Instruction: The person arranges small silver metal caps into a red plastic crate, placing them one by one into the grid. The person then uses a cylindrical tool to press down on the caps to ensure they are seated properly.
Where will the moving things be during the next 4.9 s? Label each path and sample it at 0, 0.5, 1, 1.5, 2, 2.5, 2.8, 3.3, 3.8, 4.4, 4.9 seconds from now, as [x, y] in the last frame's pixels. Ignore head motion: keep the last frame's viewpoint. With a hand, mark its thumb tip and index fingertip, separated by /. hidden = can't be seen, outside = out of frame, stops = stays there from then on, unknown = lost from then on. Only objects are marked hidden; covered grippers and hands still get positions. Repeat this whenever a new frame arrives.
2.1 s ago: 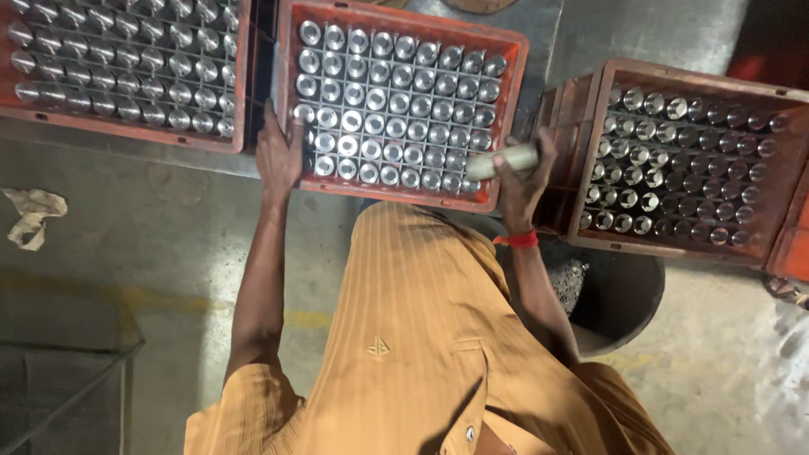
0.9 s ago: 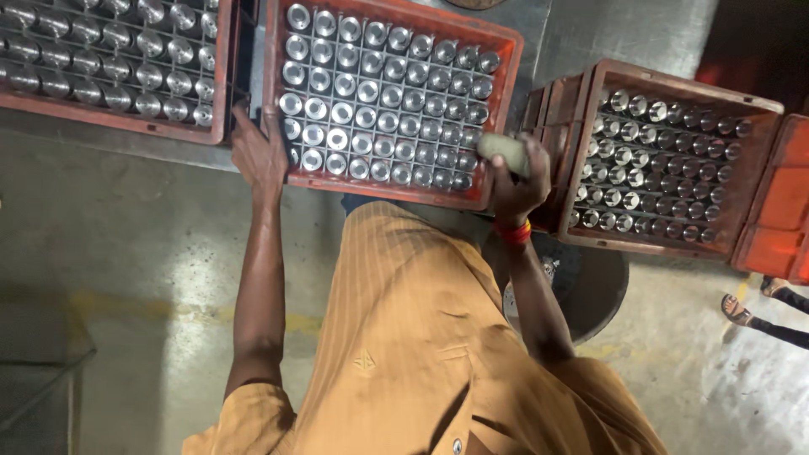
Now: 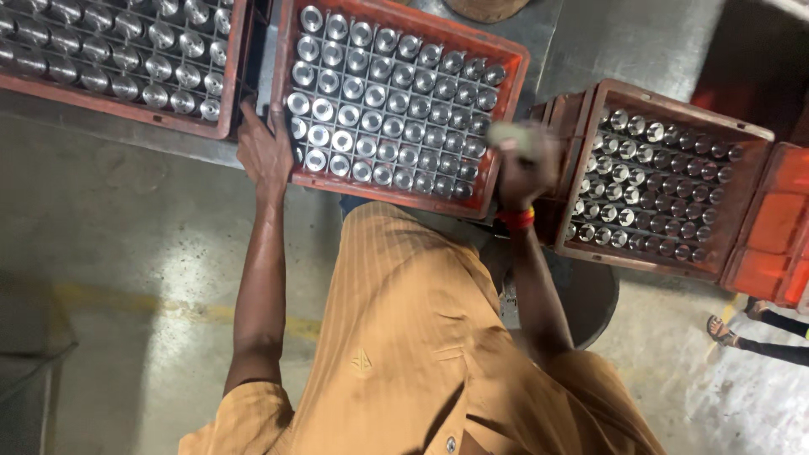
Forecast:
pale cylindrical pressing tool: [516, 136] [526, 115] [495, 100] [506, 91] [551, 42] [478, 39] [454, 29] [482, 61] [444, 40] [460, 105] [458, 130]
left hand: [275, 105]/[247, 103] [274, 106]/[251, 103] [276, 103]/[253, 99] [276, 103]/[251, 99] [278, 99]/[255, 99] [280, 97]/[253, 96] [278, 97]/[252, 94] [279, 108]/[260, 99] [275, 109]/[248, 86] stops
right hand: [497, 141]/[502, 133] [517, 121]/[536, 104] [486, 100]/[505, 75] [506, 86]/[521, 62] [536, 47]/[564, 22] [470, 34]/[483, 5] [443, 33]/[462, 1] [474, 68]/[499, 44] [439, 41]/[465, 16] [446, 106]/[464, 81] [450, 134]/[462, 121]

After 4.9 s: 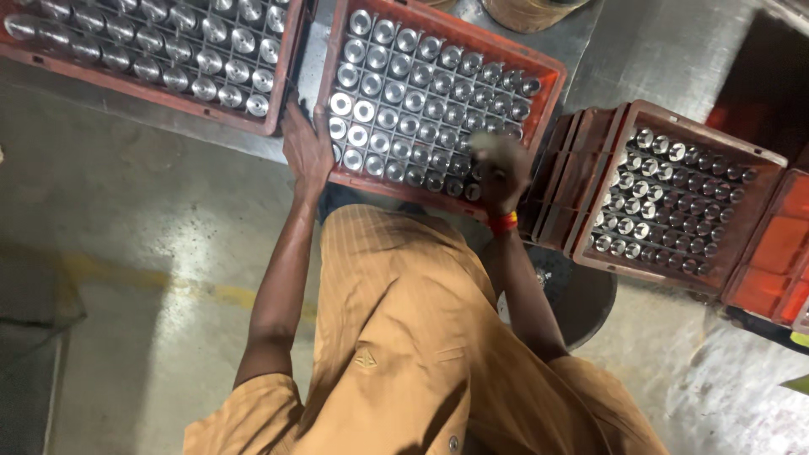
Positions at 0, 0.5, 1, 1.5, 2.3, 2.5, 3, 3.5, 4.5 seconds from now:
pale cylindrical pressing tool: [496, 148] [495, 125] [477, 175] [471, 195] [451, 168] [423, 174] [409, 148] [445, 120] [439, 59]
right hand: [487, 150]/[501, 140] [491, 132]/[511, 117] [465, 176]/[473, 170] [475, 196]/[485, 185] [443, 171]/[464, 160] [414, 183]/[421, 174] [400, 156]/[405, 138] [442, 123]/[454, 107] [426, 63]/[432, 54]

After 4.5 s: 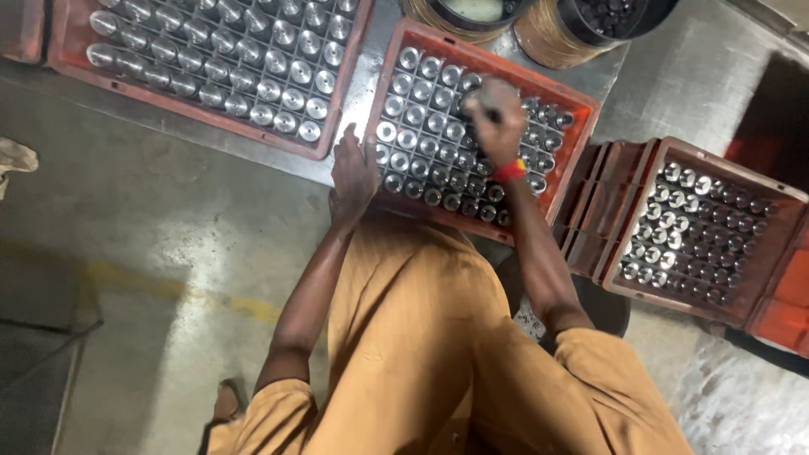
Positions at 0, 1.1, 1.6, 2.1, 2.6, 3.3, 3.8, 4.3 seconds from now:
pale cylindrical pressing tool: [487, 100] [510, 107] [506, 144] [426, 193] [436, 158] [415, 139] [452, 107] [474, 98]
left hand: [372, 139]/[355, 125] [372, 136]/[354, 121] [372, 138]/[354, 123] [361, 138]/[352, 123] [354, 144]/[357, 129] [357, 140]/[353, 129] [369, 145]/[349, 116] [135, 208]/[129, 242]
right hand: [474, 103]/[480, 94] [506, 111]/[528, 91] [501, 147]/[528, 129] [416, 205]/[422, 194] [431, 167]/[453, 154] [405, 149]/[410, 128] [450, 114]/[466, 97] [468, 98]/[494, 76]

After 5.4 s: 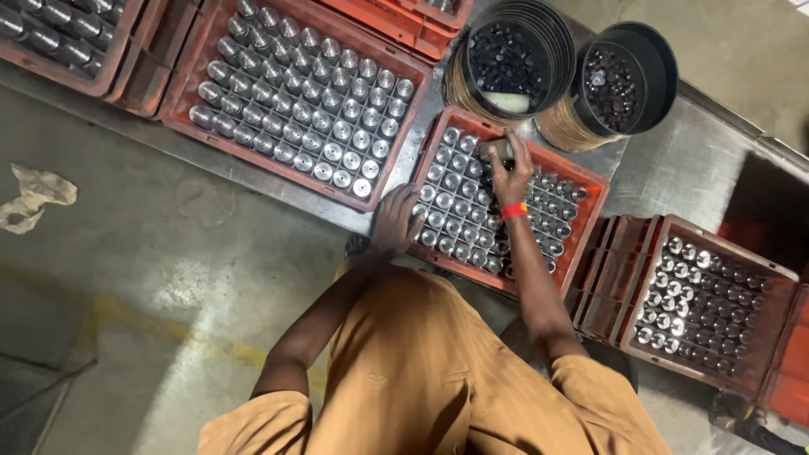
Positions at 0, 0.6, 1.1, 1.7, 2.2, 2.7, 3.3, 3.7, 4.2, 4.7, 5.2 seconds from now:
pale cylindrical pressing tool: [501, 148] [482, 130] [476, 147] [471, 166] [447, 193] [430, 224] [434, 218] [453, 239] [513, 249] [564, 189] [534, 235]
left hand: [422, 217]/[417, 193] [419, 212]/[414, 189] [413, 208]/[409, 189] [408, 207]/[404, 191] [337, 241]/[327, 224] [0, 299]/outside outside [86, 273]/[58, 307] [403, 221]/[390, 202] [414, 201]/[393, 188] [410, 198]/[394, 191]
right hand: [501, 141]/[517, 122] [477, 126]/[496, 108] [464, 149]/[483, 131] [462, 169]/[481, 153] [441, 195]/[454, 177] [423, 229]/[423, 223] [423, 224]/[430, 210] [450, 241]/[463, 225] [504, 249]/[518, 235] [561, 190]/[576, 176] [531, 239]/[548, 219]

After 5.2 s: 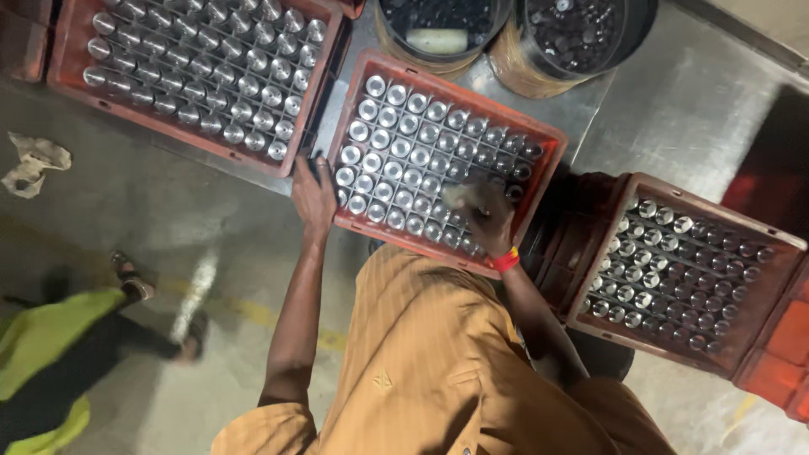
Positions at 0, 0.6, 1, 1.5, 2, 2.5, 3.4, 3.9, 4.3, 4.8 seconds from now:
pale cylindrical pressing tool: [465, 197] [546, 36] [541, 46] stops
silver metal cylinder: [375, 86] [375, 86] [375, 86] [366, 84] [356, 81] [368, 100] [368, 83] stops
silver metal cylinder: [397, 95] [397, 95] [397, 95] [387, 100] [388, 95] [419, 142] [388, 96] stops
silver metal cylinder: [388, 118] [388, 118] [388, 118] hidden hidden hidden [382, 120] [393, 134] [379, 118] [379, 118]
left hand: [321, 158]/[308, 150] [326, 160]/[307, 153] [336, 165]/[320, 148] [361, 96]/[366, 66] [378, 86]/[369, 55] [376, 90]/[365, 68] [370, 111]/[358, 94] [366, 132]/[365, 105] [355, 142]/[349, 115] [363, 135]/[358, 116]
right hand: [460, 202]/[478, 179] [552, 26]/outside [443, 136]/[453, 123] [379, 101]/[389, 84] [376, 93]/[384, 81] [402, 126]/[412, 114] [382, 126]/[385, 120] [388, 137]/[401, 124] [370, 151]/[377, 139] [366, 142]/[373, 137]

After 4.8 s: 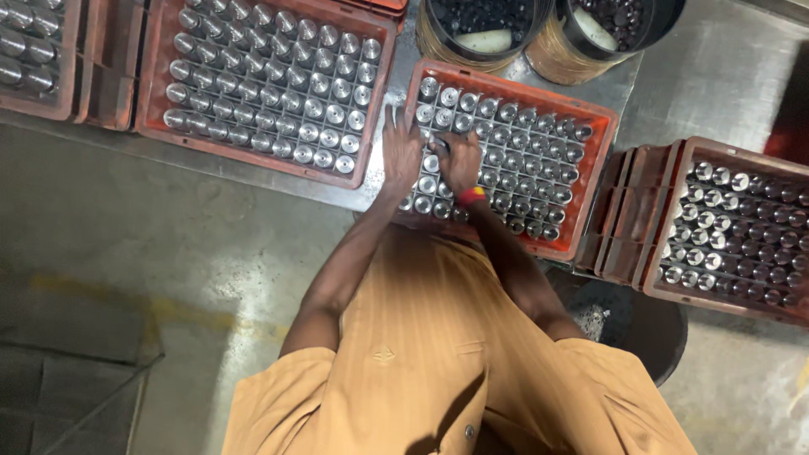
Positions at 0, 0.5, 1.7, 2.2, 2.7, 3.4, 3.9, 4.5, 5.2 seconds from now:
silver metal cylinder: [439, 143] [459, 160] [435, 142] [435, 142] [435, 142] [435, 142] [435, 142] [435, 142] hidden
silver metal cylinder: hidden hidden [412, 178] [411, 161] [411, 161] [411, 161] [411, 161] [411, 161] hidden
silver metal cylinder: hidden hidden [462, 179] [430, 165] [430, 165] [430, 165] [430, 165] [430, 165] hidden
silver metal cylinder: hidden hidden hidden [428, 185] [461, 189] [426, 186] [426, 186] [426, 186] hidden
silver metal cylinder: [421, 204] [421, 204] [421, 204] [421, 204] [421, 204] [422, 207] [444, 216] [429, 205] hidden
left hand: [423, 139]/[416, 122] [419, 155]/[418, 134] [417, 162]/[415, 150] [401, 192]/[402, 174] [396, 163]/[401, 165] [399, 214]/[415, 204] [405, 200]/[402, 200] [404, 207]/[412, 196] [480, 99]/[470, 68]
right hand: [431, 143]/[436, 138] [445, 160]/[458, 150] [448, 178]/[453, 164] [432, 204]/[430, 186] [474, 188]/[477, 172] [433, 213]/[432, 200] [463, 209]/[465, 195] [448, 206]/[442, 193] [481, 110]/[487, 101]

